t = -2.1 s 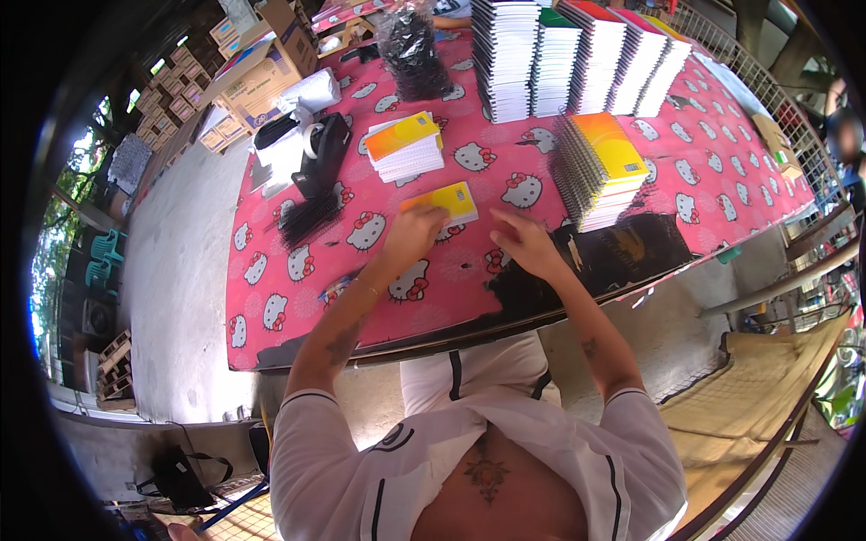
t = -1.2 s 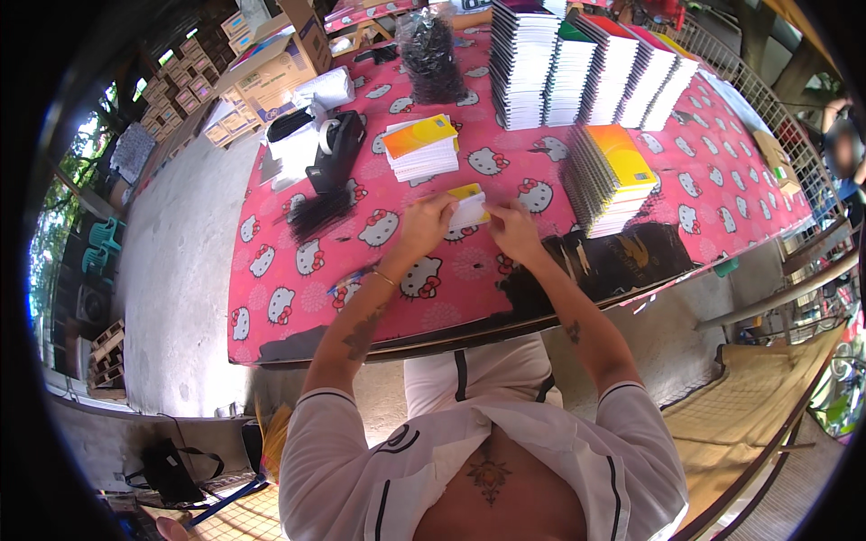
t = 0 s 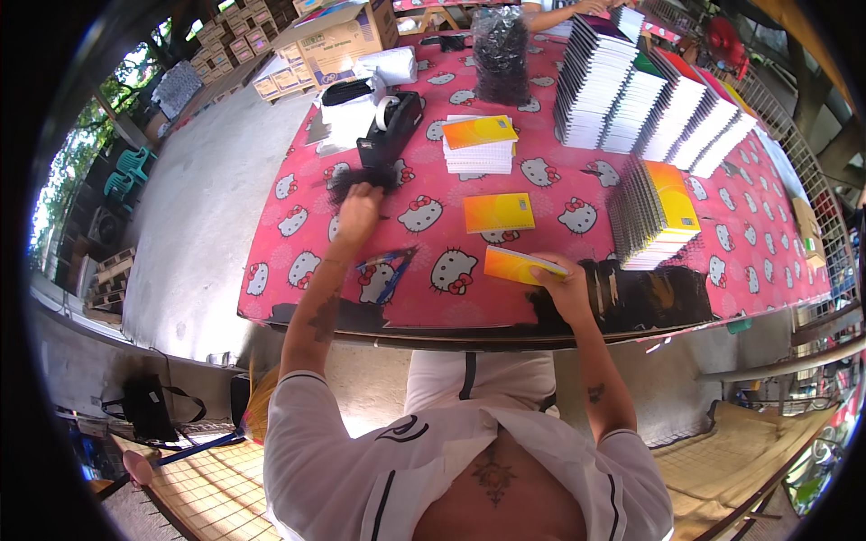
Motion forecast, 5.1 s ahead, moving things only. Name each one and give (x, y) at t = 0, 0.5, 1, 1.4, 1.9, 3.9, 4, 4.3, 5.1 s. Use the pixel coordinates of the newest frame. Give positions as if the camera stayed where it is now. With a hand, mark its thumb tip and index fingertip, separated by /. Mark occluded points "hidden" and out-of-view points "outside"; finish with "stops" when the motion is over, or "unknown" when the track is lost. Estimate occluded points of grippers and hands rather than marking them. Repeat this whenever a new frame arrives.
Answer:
yellow-orange notebook: (522, 266) (526, 265) (524, 263) (525, 265) (524, 267) (525, 273) (525, 273) (528, 271) (515, 283)
black spiral coil: (363, 187) (392, 197) (460, 243) (461, 244) (463, 239) (502, 250) (502, 250) (520, 248) (509, 272)
left hand: (380, 200)/(381, 190) (416, 202)/(409, 195) (480, 254)/(481, 243) (480, 250)/(481, 239) (480, 248)/(479, 239) (504, 262)/(506, 248) (503, 263)/(505, 248) (509, 294)/(505, 250) (523, 320)/(520, 272)
right hand: (534, 268)/(531, 256) (536, 271)/(531, 256) (536, 269)/(530, 255) (536, 268)/(530, 256) (535, 269)/(531, 257) (538, 273)/(532, 260) (538, 274)/(532, 260) (535, 274)/(530, 259) (520, 286)/(520, 269)

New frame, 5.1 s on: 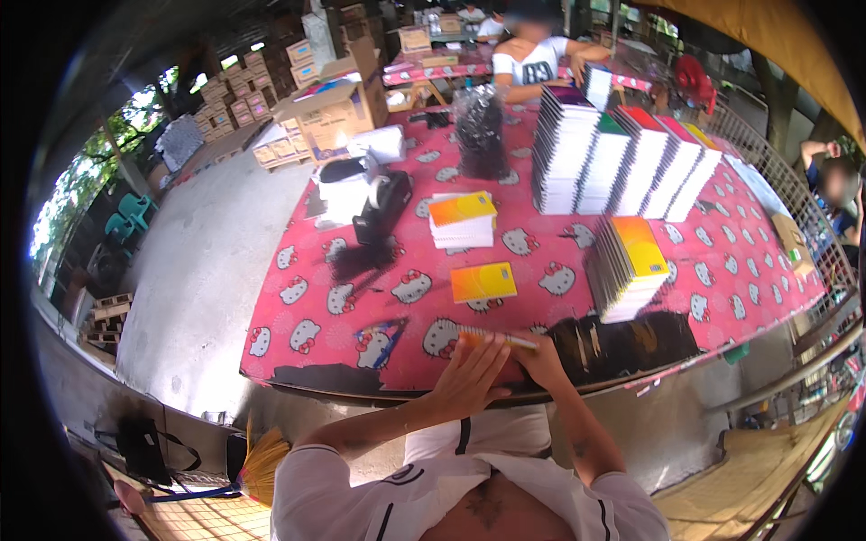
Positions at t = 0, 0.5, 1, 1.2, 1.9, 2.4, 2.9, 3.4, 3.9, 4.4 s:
yellow-orange notebook: (501, 345) (489, 339) (495, 340) (490, 339) (496, 337) (499, 341) (499, 347) (612, 277) (644, 244) (644, 244)
yellow-orange notebook: (483, 281) (483, 281) (483, 281) (483, 281) (483, 281) (483, 281) (483, 281) (483, 281) (483, 281) (499, 381)
black spiral coil: (492, 335) (488, 329) (495, 335) (494, 333) (498, 332) (499, 335) (504, 340) (635, 257) hidden hidden
left hand: (509, 378)/(503, 334) (518, 377)/(509, 328) (516, 355)/(517, 314) (517, 365)/(513, 324) (513, 356)/(513, 321) (509, 342)/(508, 331) (507, 349)/(508, 334) (615, 256)/(624, 229) (606, 213)/(606, 202) (495, 399)/(503, 353)
right hand: (505, 347)/(504, 332) (505, 345)/(502, 330) (501, 347)/(500, 338) (500, 346)/(498, 337) (500, 343)/(501, 333) (508, 348)/(509, 336) (525, 348)/(528, 340) (617, 283)/(624, 248) (674, 246)/(685, 233) (513, 405)/(508, 361)

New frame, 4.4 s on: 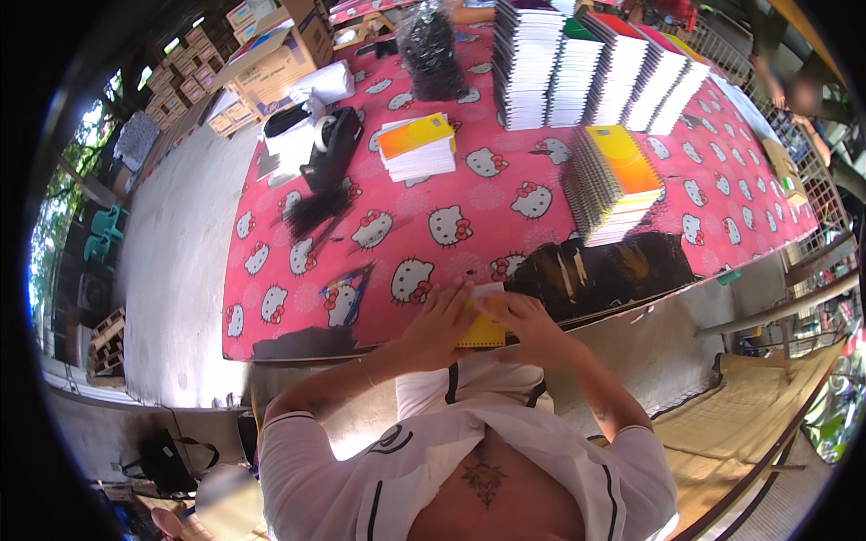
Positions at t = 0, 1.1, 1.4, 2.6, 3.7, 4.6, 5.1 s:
yellow-orange notebook: (476, 322) (475, 269) (489, 266) (492, 264) (477, 276) (472, 281) (479, 272)
black spiral coil: hidden hidden hidden (469, 240) (473, 256) (469, 274) (477, 262)
left hand: (476, 340)/(478, 289) (461, 278)/(463, 253) (425, 245)/(421, 227) (466, 262)/(461, 230) (470, 274)/(443, 223) (485, 308)/(468, 261) (496, 302)/(477, 246)
right hand: (494, 347)/(482, 300) (484, 270)/(487, 251) (493, 268)/(490, 258) (496, 261)/(493, 249) (481, 271)/(476, 257) stops

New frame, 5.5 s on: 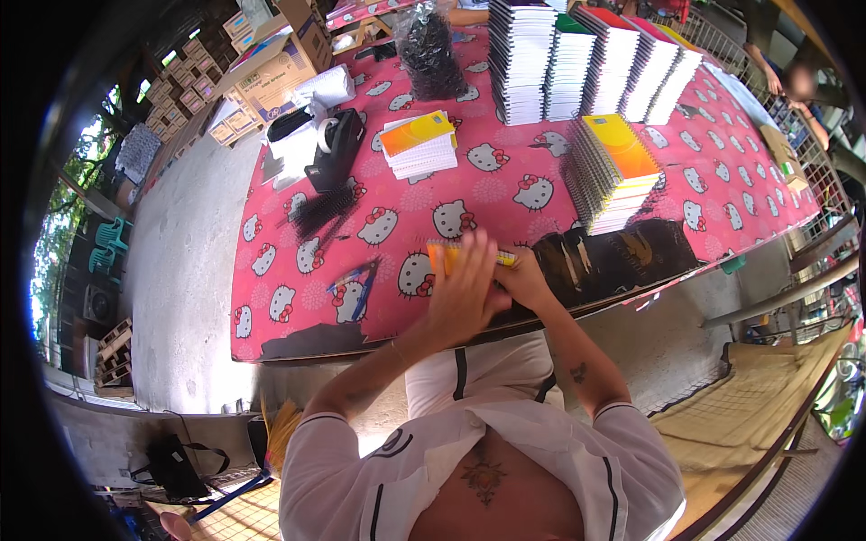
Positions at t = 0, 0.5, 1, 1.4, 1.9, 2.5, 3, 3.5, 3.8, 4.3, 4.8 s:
yellow-orange notebook: (470, 260) (482, 267) (489, 270) (625, 139) (625, 147) stops
yellow-orange notebook: (415, 133) (415, 133) (415, 133) (415, 133) (415, 133) (419, 128) (399, 133) (445, 199) (455, 220) (446, 196) (450, 197)
stack of unbound yellow-orange notebooks: (418, 145) (418, 145) (418, 145) (418, 145) (418, 145) (421, 140) (402, 146) (445, 188) (454, 206) (447, 205) (448, 209)
black spiral coil: (471, 249) (484, 257) (494, 254) (605, 140) hidden hidden hidden hidden hidden hidden hidden
left hand: (507, 293)/(491, 242) (494, 263)/(496, 252) (495, 260)/(497, 249) (603, 152)/(617, 144) (552, 153)/(562, 134) (398, 133)/(391, 124) (389, 134)/(390, 141) (431, 204)/(414, 171) (449, 223)/(427, 190) (446, 222)/(440, 200) (444, 210)/(444, 204)
right hand: (484, 263)/(479, 250) (503, 267)/(498, 254) (516, 254)/(520, 245) (634, 187)/(657, 164) (649, 193)/(672, 171) (446, 162)/(455, 138) (438, 173)/(446, 147) (462, 201)/(481, 152) (475, 221)/(492, 173) (461, 193)/(467, 194) (486, 218)/(486, 200)

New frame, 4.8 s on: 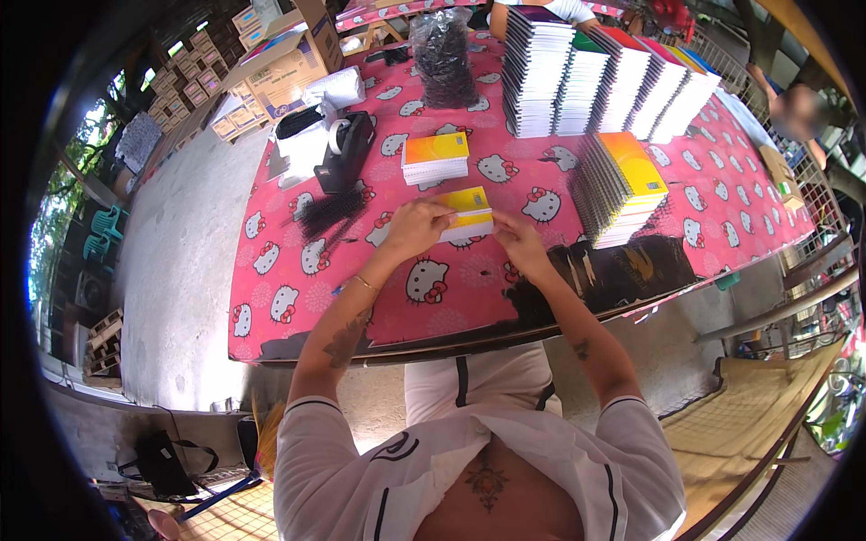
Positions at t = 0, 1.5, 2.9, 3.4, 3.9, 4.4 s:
yellow-orange notebook: (456, 207) (483, 271) (486, 275) (480, 283) (480, 285) (474, 287)
black spiral coil: hidden (395, 263) (471, 253) (477, 271) stops
left hand: (450, 220)/(450, 213) (405, 258)/(402, 244) (474, 306)/(452, 259) (464, 278)/(465, 262) (477, 307)/(465, 266) (481, 310)/(459, 264)
right hand: (491, 229)/(490, 211) (497, 272)/(488, 259) (492, 278)/(486, 263) (490, 283)/(481, 268) (488, 288)/(479, 271) (483, 288)/(476, 273)

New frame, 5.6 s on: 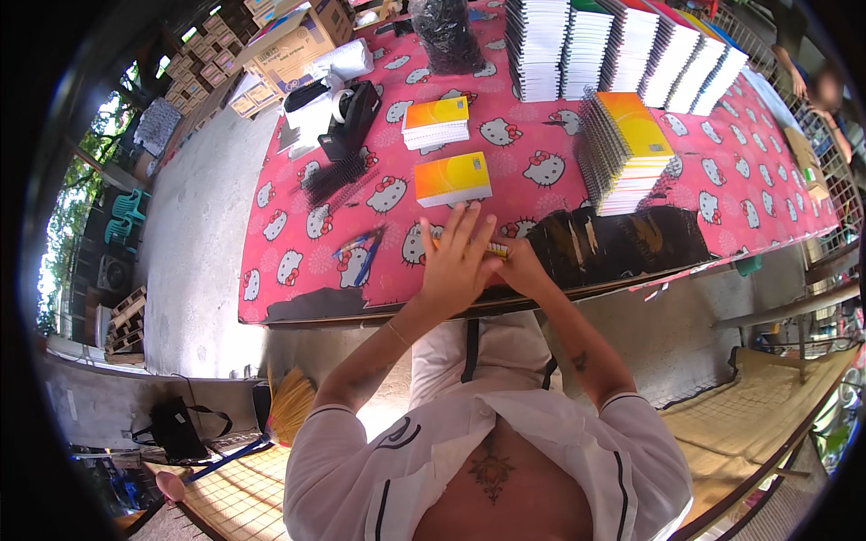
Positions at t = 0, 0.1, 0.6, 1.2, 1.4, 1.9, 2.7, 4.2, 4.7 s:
yellow-orange notebook: (472, 250) (473, 252) (482, 254) (507, 233) (538, 205) (625, 120) (633, 126) stops
black spiral coil: (472, 245) (475, 246) (487, 243) (514, 218) (528, 188) (643, 119) (657, 128) hidden hidden
left hand: (497, 261)/(489, 221) (492, 250)/(490, 228) (493, 251)/(492, 236) (509, 225)/(519, 208) (537, 195)/(539, 174) (627, 106)/(620, 81) (630, 82)/(607, 89) (453, 195)/(455, 179) (448, 184)/(449, 175)
right hand: (481, 260)/(478, 249) (481, 258)/(480, 246) (512, 248)/(514, 242) (539, 229)/(545, 209) (541, 248)/(569, 196) (661, 137)/(658, 111) (604, 132)/(617, 128) (635, 140)/(631, 121) (505, 200)/(505, 178)

